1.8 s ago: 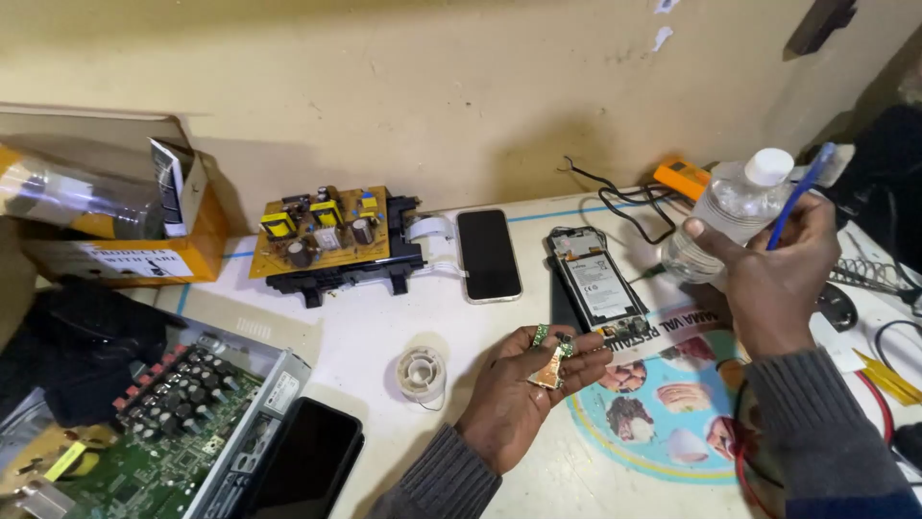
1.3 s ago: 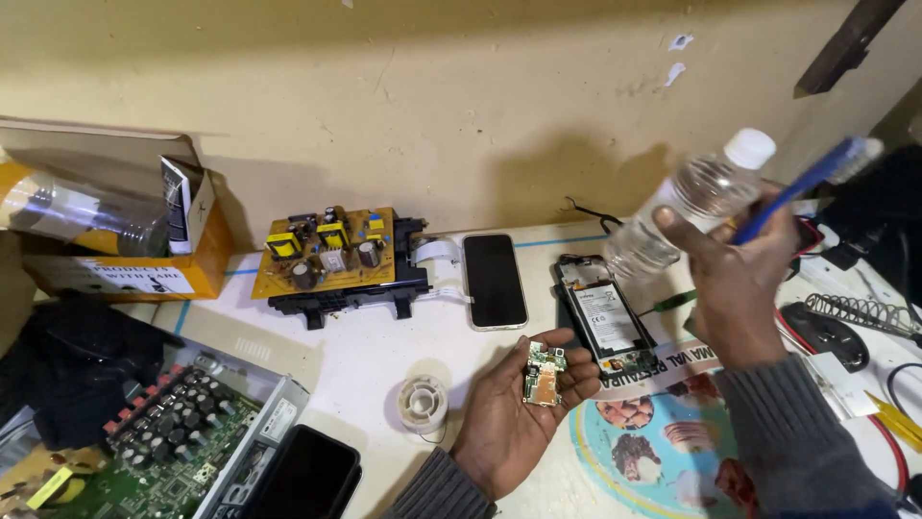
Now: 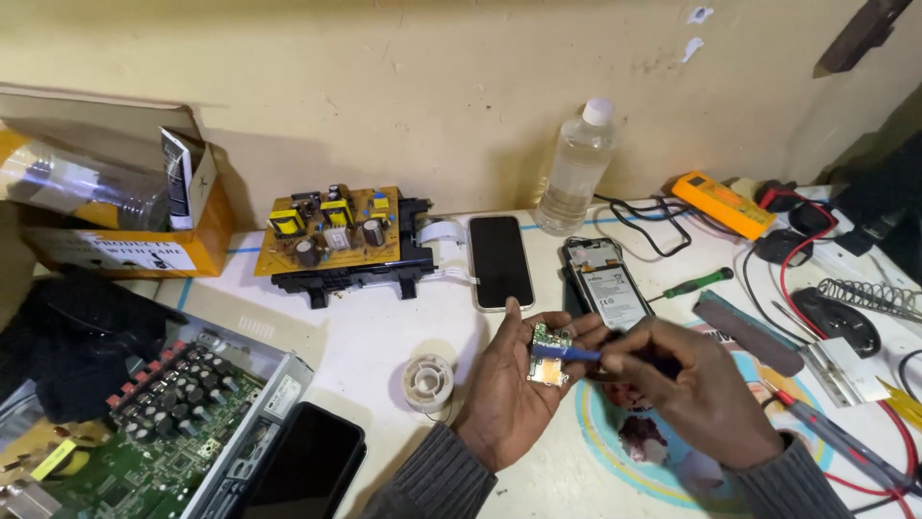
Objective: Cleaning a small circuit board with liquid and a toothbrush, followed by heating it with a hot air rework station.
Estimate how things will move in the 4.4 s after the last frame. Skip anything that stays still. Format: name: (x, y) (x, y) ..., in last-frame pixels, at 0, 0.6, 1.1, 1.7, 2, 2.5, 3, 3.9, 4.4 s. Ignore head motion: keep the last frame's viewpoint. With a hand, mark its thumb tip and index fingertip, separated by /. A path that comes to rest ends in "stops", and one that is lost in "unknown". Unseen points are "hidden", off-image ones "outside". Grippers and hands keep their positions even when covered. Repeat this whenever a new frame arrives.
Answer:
blue toothbrush: (596, 356) (596, 352) (611, 363) (611, 360) (599, 355) (638, 337) (598, 362) (663, 316) (570, 367)
small green circuit board: (549, 356) (547, 356) (545, 358) (553, 363) (543, 356) (531, 341) (544, 345) (556, 348) (548, 373)
left hand: (511, 299)/(562, 321) (490, 295)/(566, 321) (510, 300)/(552, 328) (503, 304)/(579, 323) (499, 304)/(564, 309) (495, 301)/(553, 298) (507, 302)/(575, 300) (510, 301)/(572, 308) (543, 330)/(579, 310)
right hand: (605, 358)/(605, 366) (605, 354)/(608, 361) (617, 367)/(627, 373) (618, 361)/(629, 372) (607, 361)/(615, 371) (650, 343)/(655, 345) (608, 367)/(612, 372) (632, 349)/(627, 353) (545, 410)/(568, 383)

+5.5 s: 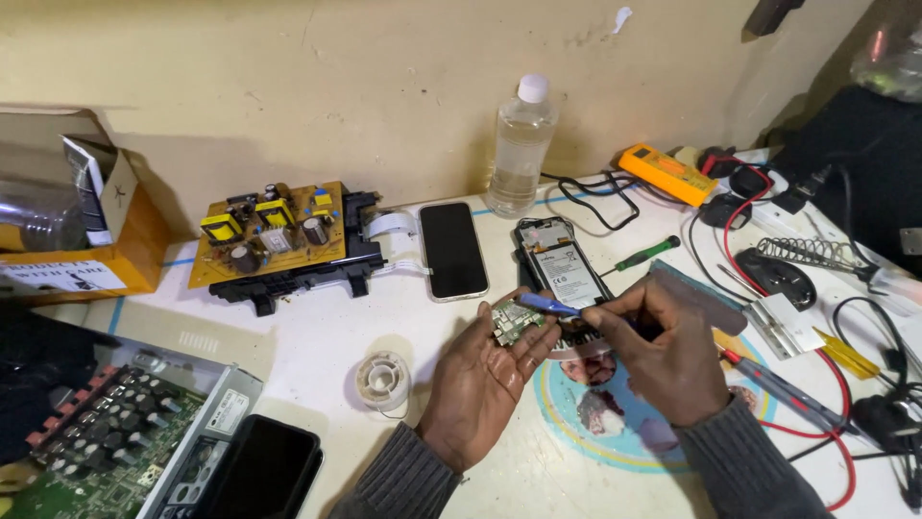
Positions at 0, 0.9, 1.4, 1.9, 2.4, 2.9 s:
blue toothbrush: (582, 314) (566, 341) (581, 322) (596, 314) (658, 415) (658, 415)
small green circuit board: (516, 320) (525, 321) (527, 326) (530, 326) (538, 337) (545, 327)
left hand: (485, 305)/(526, 289) (497, 308)/(534, 302) (497, 312)/(546, 298) (499, 311)/(538, 297) (507, 305)/(557, 307) (537, 321)/(556, 300)
right hand: (593, 314)/(606, 326) (568, 344)/(585, 350) (589, 321)/(603, 332) (608, 315)/(619, 323) (827, 349)/(824, 344) outside

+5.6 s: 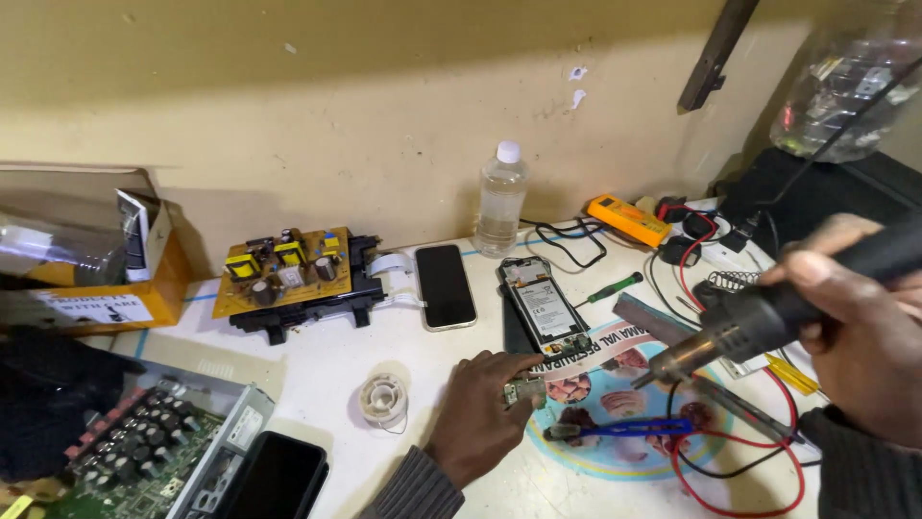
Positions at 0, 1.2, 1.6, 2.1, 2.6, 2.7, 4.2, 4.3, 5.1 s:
small green circuit board: (526, 392) (546, 386) (560, 381) (549, 385) (586, 394) (603, 398) hidden hidden (536, 397)
black hot air gun with hose: (785, 307) (613, 305) (612, 317) (601, 318) (585, 353) (617, 352) (674, 351) (623, 326) (600, 308)
left hand: (538, 396)/(543, 361) (529, 398)/(539, 329) (606, 379)/(596, 323) (521, 330)/(570, 347) (590, 366)/(571, 321) (642, 365)/(619, 324) (668, 374)/(637, 344) (644, 357)/(608, 330) (528, 418)/(533, 386)
right hand: (809, 261)/(810, 282) (587, 322)/(601, 324) (572, 323)/(611, 338) (562, 321)/(599, 346) (550, 364)/(604, 341) (700, 346)/(688, 259) (776, 329)/(765, 274) (731, 374)/(699, 287) (567, 307)/(585, 317)

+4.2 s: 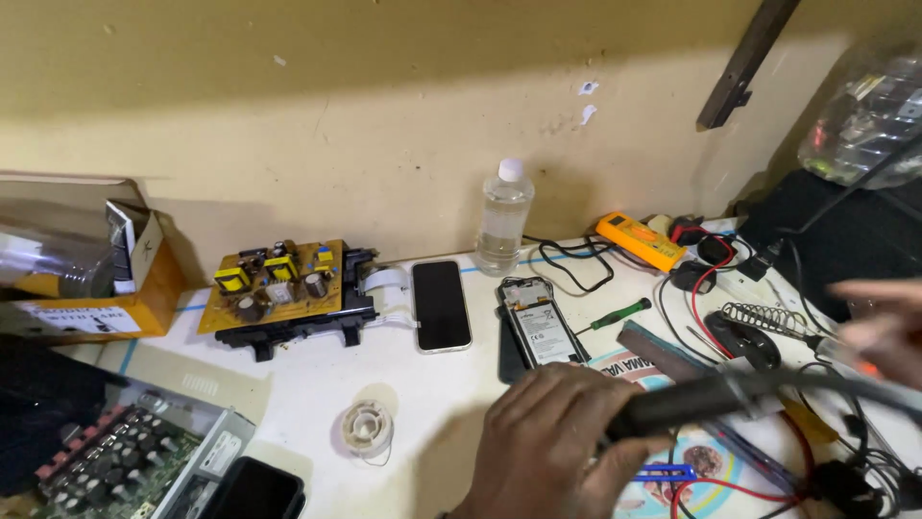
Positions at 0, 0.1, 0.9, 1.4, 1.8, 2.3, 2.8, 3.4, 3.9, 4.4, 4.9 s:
small green circuit board: hidden hidden (521, 428) (498, 412) (505, 423) (506, 422) (506, 422) (501, 422) (499, 433) (489, 441) (483, 444)
black hot air gun with hose: (655, 412) (605, 373) (584, 347) (581, 364) (586, 352) (611, 347) (744, 316) (610, 347) (570, 364) (559, 371) (544, 388)
left hand: (651, 433)/(621, 393) (627, 410)/(591, 373) (509, 451)/(518, 416) (492, 413)/(501, 397) (449, 420)/(485, 413) (480, 459)/(478, 463) (528, 353)/(530, 367) (508, 447)/(503, 400) (517, 471)/(520, 404) (511, 472)/(524, 410) (505, 474)/(520, 428)
right hand: (786, 373)/(777, 311) (729, 425)/(701, 323) (549, 345)/(569, 355) (554, 356)/(561, 354) (551, 355)/(566, 365) (586, 340)/(592, 340) (715, 297)/(723, 291) (583, 338)/(594, 339) (539, 361)/(556, 361) (531, 371)/(538, 367) (516, 388)/(527, 381)

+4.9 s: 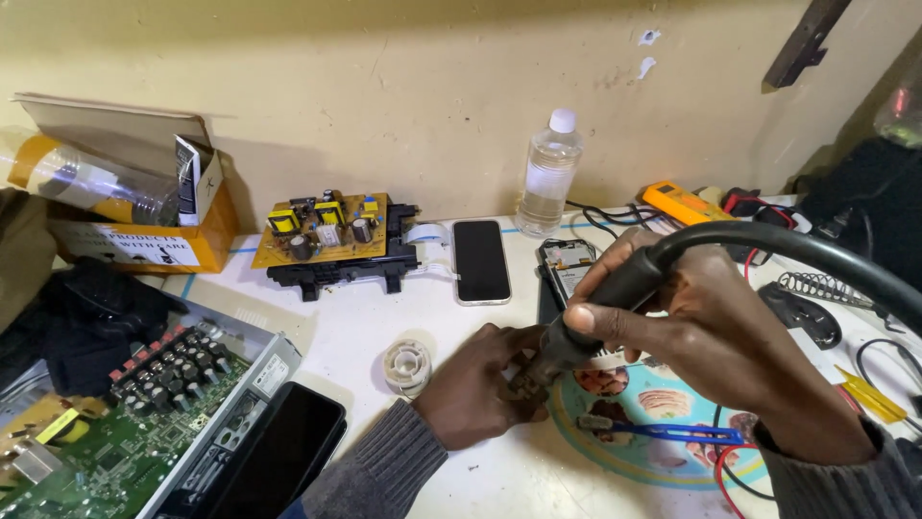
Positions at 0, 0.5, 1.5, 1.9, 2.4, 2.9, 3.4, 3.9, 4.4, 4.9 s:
small green circuit board: (527, 379) (536, 373) (527, 376) (533, 377) (536, 373) (546, 359) (539, 363) stops
black hot air gun with hose: (599, 313) (646, 298) (624, 309) (641, 301) (669, 294) (667, 291) (670, 273) (666, 291) (670, 279) (676, 285)
left hand: (550, 410)/(566, 366) (547, 412)/(557, 343) (544, 390)/(559, 373) (553, 396)/(563, 352) (548, 395)/(524, 368) (537, 351)/(548, 349) (534, 349)/(545, 349) (530, 353)/(544, 349) (531, 345)/(544, 345) (525, 355)/(541, 344)
right hand: (571, 311)/(581, 309) (609, 297)/(621, 297) (597, 301)/(600, 301) (604, 301)/(611, 308) (638, 289)/(644, 290) (640, 289)/(656, 285) (641, 273)/(650, 269) (639, 288)/(645, 276) (640, 276)/(653, 276) (645, 271)/(657, 267)

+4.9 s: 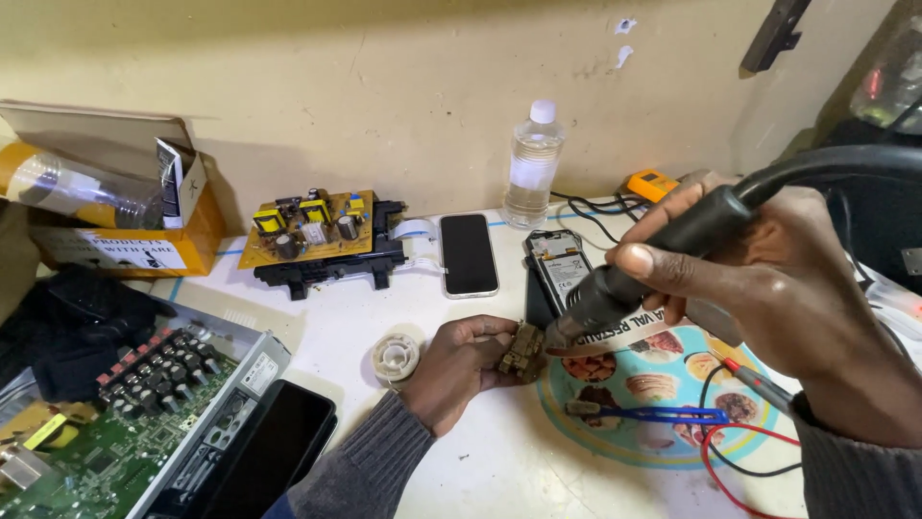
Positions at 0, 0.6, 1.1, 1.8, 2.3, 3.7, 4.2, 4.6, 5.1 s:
black hot air gun with hose: (651, 267) (650, 247) (659, 245) (670, 244) (669, 246) (686, 249) (689, 245) (692, 244) (700, 229)
left hand: (513, 346)/(529, 334) (516, 338)/(528, 335) (518, 339)/(529, 333) (510, 344)/(526, 333) (511, 332)/(521, 334) (504, 310)/(509, 333) (501, 306)/(515, 329) stops
right hand: (621, 255)/(633, 250) (619, 244)/(632, 236) (635, 240)/(648, 238) (646, 237)/(664, 236) (651, 246)/(667, 235) (669, 239)/(676, 236) (672, 236)/(675, 231) (672, 236)/(686, 233) (681, 225)/(693, 223)

